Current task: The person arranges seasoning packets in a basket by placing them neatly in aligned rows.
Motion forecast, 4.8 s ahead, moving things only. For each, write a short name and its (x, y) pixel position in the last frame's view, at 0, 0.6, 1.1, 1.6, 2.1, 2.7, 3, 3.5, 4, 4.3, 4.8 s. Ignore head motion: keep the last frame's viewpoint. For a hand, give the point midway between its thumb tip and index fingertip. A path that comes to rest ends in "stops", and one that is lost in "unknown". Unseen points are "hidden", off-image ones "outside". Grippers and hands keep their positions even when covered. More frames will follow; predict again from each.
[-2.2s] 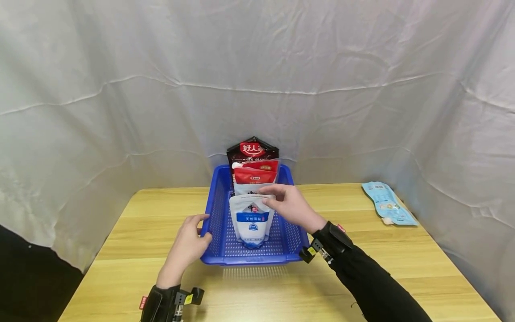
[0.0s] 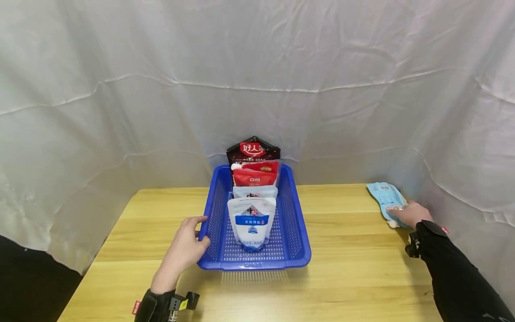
light blue Heinz salad dressing pouch: (390, 204) (390, 206) (387, 209) (381, 205) (365, 195) (335, 194) (318, 198) (295, 212) (285, 219) (281, 221) (270, 226)
left hand: (208, 227) (208, 227) (208, 227) (207, 227) (207, 227) (208, 227) (207, 227) (208, 226) (212, 209) (235, 205) (259, 213)
right hand: (401, 207) (399, 212) (399, 211) (392, 203) (375, 193) (348, 191) (332, 196) (309, 209) (301, 215) (296, 217) (286, 222)

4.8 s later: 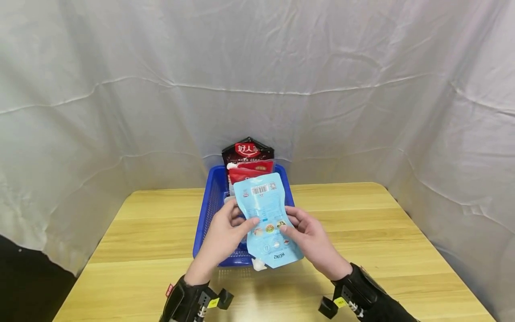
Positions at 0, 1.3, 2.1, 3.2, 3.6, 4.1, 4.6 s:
left hand: (256, 210) (259, 224) (249, 208) (258, 226) (255, 227) (256, 228) (220, 212)
right hand: (281, 218) (285, 219) (286, 215) (285, 216) (293, 200) (285, 213) (270, 208)

